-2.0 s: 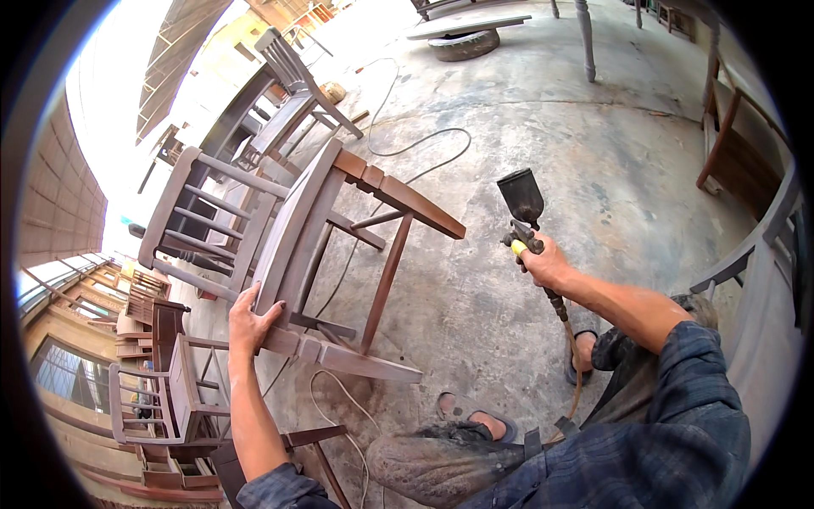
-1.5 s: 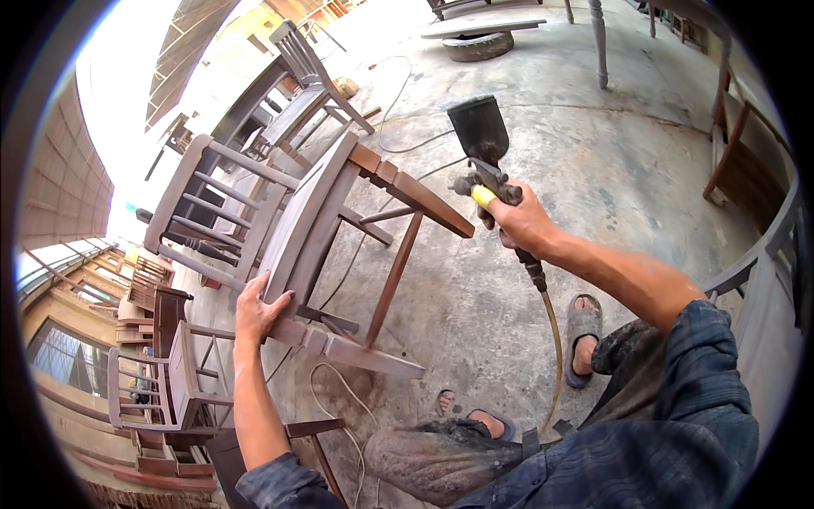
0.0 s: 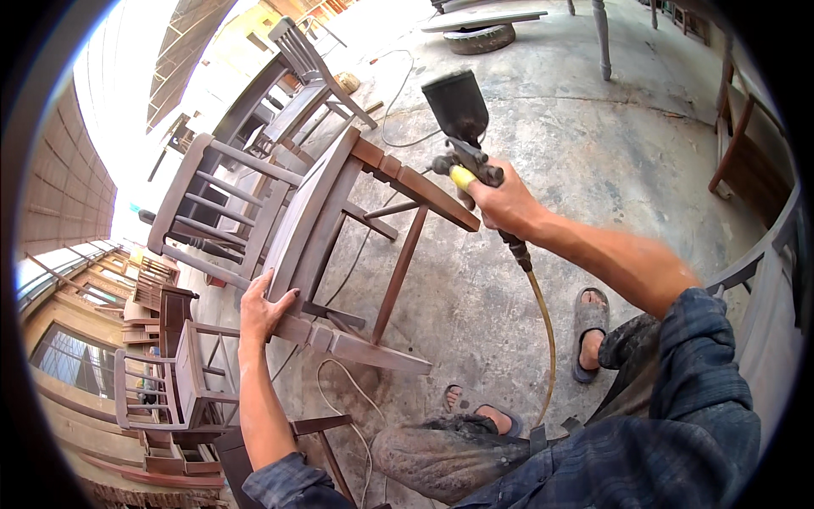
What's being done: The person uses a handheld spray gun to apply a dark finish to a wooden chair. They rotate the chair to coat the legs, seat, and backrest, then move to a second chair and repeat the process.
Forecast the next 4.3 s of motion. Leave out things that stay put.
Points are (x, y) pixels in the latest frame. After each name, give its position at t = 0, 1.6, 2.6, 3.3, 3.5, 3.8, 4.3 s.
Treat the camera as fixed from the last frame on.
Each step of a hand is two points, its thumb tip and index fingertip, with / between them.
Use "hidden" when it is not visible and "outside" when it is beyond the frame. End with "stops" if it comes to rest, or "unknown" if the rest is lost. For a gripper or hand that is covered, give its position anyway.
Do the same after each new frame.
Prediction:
wooden chair with spindle back: (308, 219) (309, 224) (302, 229) (292, 236) stops
spray gun with black cup: (471, 153) (535, 227) (431, 213) (445, 190) (431, 240) (402, 294) (435, 231)
left hand: (294, 293)/(270, 269) (280, 281)/(268, 272) (283, 280)/(273, 277) stops
right hand: (460, 182)/(455, 179) (525, 247)/(519, 237) (439, 252)/(419, 233) (443, 222)/(427, 201) (433, 285)/(415, 254) (423, 344)/(398, 313) (439, 280)/(420, 245)

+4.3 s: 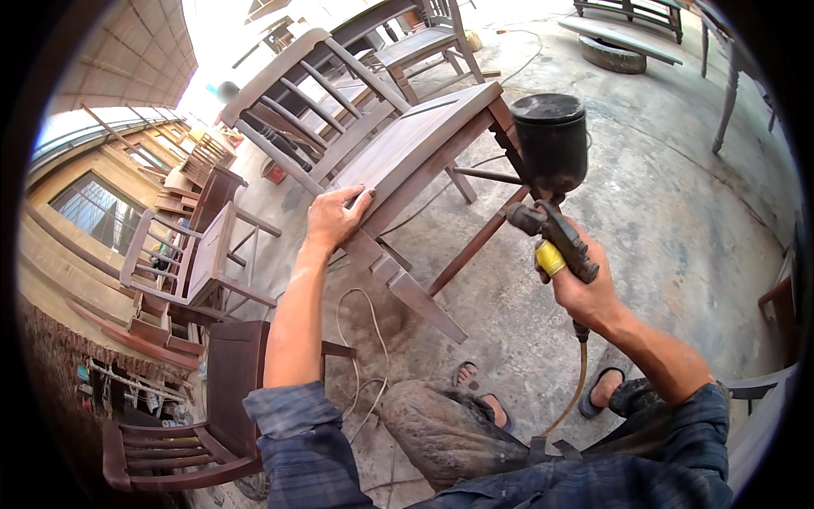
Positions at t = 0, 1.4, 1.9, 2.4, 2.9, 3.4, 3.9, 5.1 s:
spray gun with black cup: (555, 210) (564, 227) (518, 270) (587, 192) (584, 202) (575, 207) (599, 179) (502, 293)
right hand: (540, 257)/(534, 216) (548, 276)/(545, 230) (516, 322)/(508, 273) (571, 237)/(565, 198) (567, 245)/(561, 206) (564, 251)/(557, 212) (585, 214)/(577, 187) (508, 350)/(494, 311)

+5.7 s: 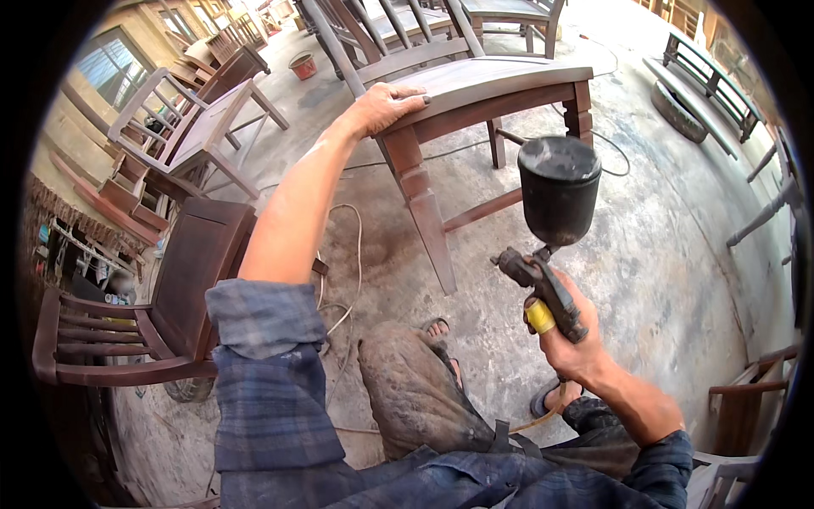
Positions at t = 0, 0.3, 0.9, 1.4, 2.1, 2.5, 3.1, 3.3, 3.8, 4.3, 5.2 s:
spray gun with black cup: (544, 257) (534, 299) (528, 323) (553, 245) (547, 233) (550, 242) (541, 250) (548, 217) (552, 237) (558, 226) (675, 194)
left hand: (424, 102)/(423, 95) (415, 93)/(414, 89) (412, 86)/(411, 82) (414, 87)/(412, 84) (415, 91)/(413, 88) (419, 94)/(417, 91) (421, 100)/(419, 94) (420, 101)/(419, 95) (418, 101)/(418, 95) (409, 106)/(413, 97) (402, 114)/(404, 103)
right hand: (529, 311)/(529, 269) (525, 342)/(523, 306) (522, 358)/(520, 327) (527, 303)/(527, 259) (527, 295)/(528, 250) (528, 299)/(529, 254) (519, 306)/(521, 257) (521, 281)/(524, 234) (524, 296)/(530, 247) (530, 278)/(539, 227) (654, 209)/(647, 211)

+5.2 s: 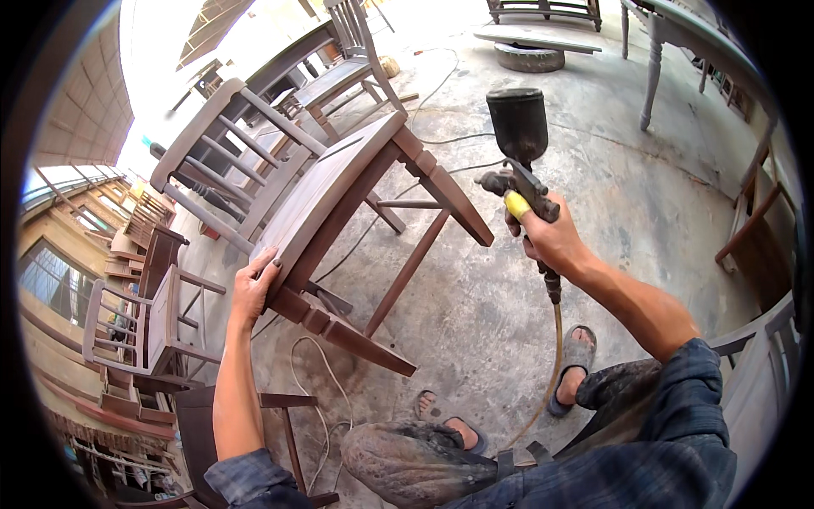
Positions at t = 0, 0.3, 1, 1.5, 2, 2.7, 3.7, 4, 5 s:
wooden chair with spindle back: (320, 204) (322, 205) (325, 212) (323, 210) (348, 225) stops
spray gun with black cup: (523, 168) (523, 173) (537, 159) (521, 156) (559, 220) (549, 237) (535, 274) (497, 328) (494, 345)
left hand: (276, 265)/(276, 251) (277, 265)/(276, 251) (299, 280)/(294, 263) (293, 280)/(289, 264) (357, 317)/(351, 300) (369, 451)/(369, 435) unknown
right hand: (510, 200)/(507, 205) (512, 211)/(502, 198) (526, 204)/(513, 179) (514, 200)/(499, 177) (552, 260)/(548, 228) (550, 281)/(538, 252) (535, 318)/(528, 284) (505, 376)/(491, 340) (499, 388)/(487, 354)

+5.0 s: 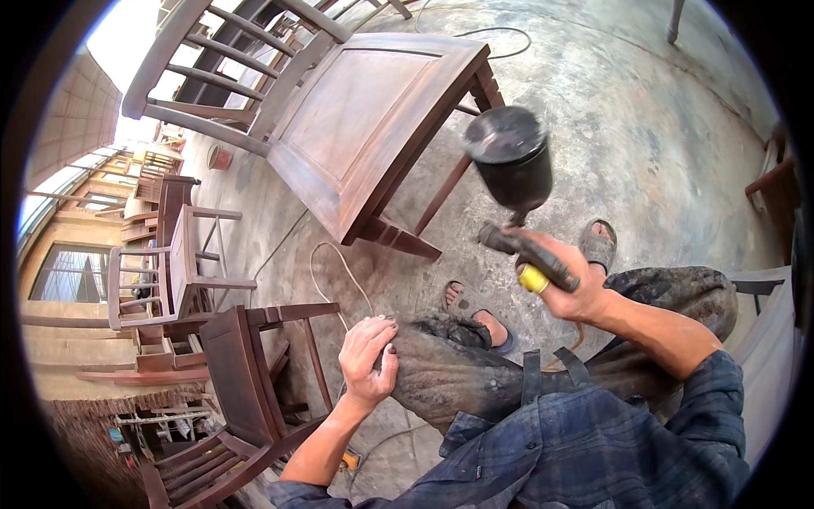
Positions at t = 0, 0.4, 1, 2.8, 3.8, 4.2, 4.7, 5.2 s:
spray gun with black cup: (515, 224) (515, 212) (560, 150) (580, 100) (525, 188) (541, 172) (478, 223) (522, 161)
left hand: (390, 348)/(393, 330) (388, 350)/(391, 331) (386, 349)/(390, 331) (387, 347)/(392, 329) (391, 348)/(393, 332) (424, 352)/(419, 332) (427, 365)/(421, 347) (425, 366)/(421, 350)
right hand: (523, 275)/(507, 234) (520, 265)/(507, 222) (558, 200)/(546, 163) (567, 131)/(559, 113) (521, 239)/(511, 199) (533, 206)/(526, 183) (483, 259)/(473, 238) (515, 195)/(508, 174)

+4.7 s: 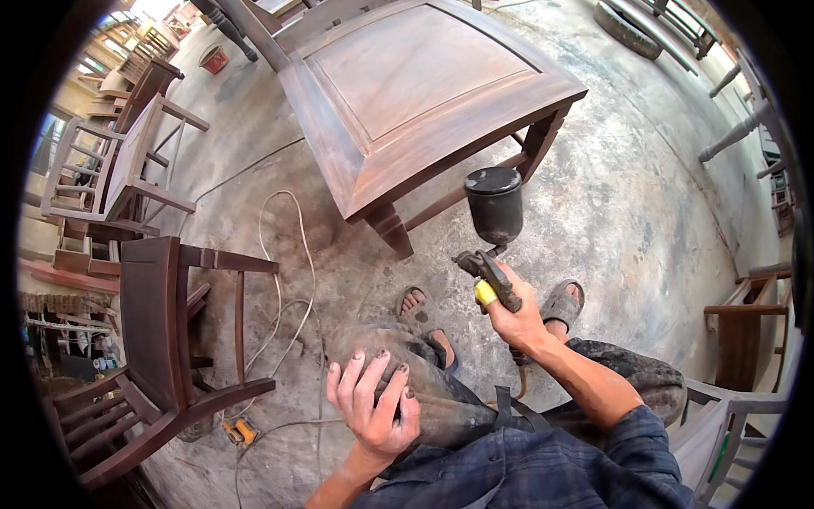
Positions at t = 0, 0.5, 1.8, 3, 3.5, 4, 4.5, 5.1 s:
wooden chair with spindle back: (407, 87) (407, 87) (411, 65) (391, 27) (375, 25) (382, 27) (379, 35) (377, 36)
spray gun with black cup: (492, 252) (558, 211) (547, 283) (452, 179) (422, 83) (448, 73) (454, 74) (437, 77)
left hand: (402, 393)/(400, 371) (399, 394)/(398, 374) (401, 182)/(399, 131) (326, 69)/(326, 32) (307, 54)/(317, 13) (307, 59)/(316, 13) (299, 62)/(302, 16) (307, 58)/(302, 17)
right hand: (483, 291)/(479, 264) (537, 239)/(537, 215) (522, 313)/(534, 286) (446, 205)/(446, 183) (414, 101)/(418, 81) (437, 74)/(442, 54) (441, 69)/(444, 52) (423, 74)/(422, 59)

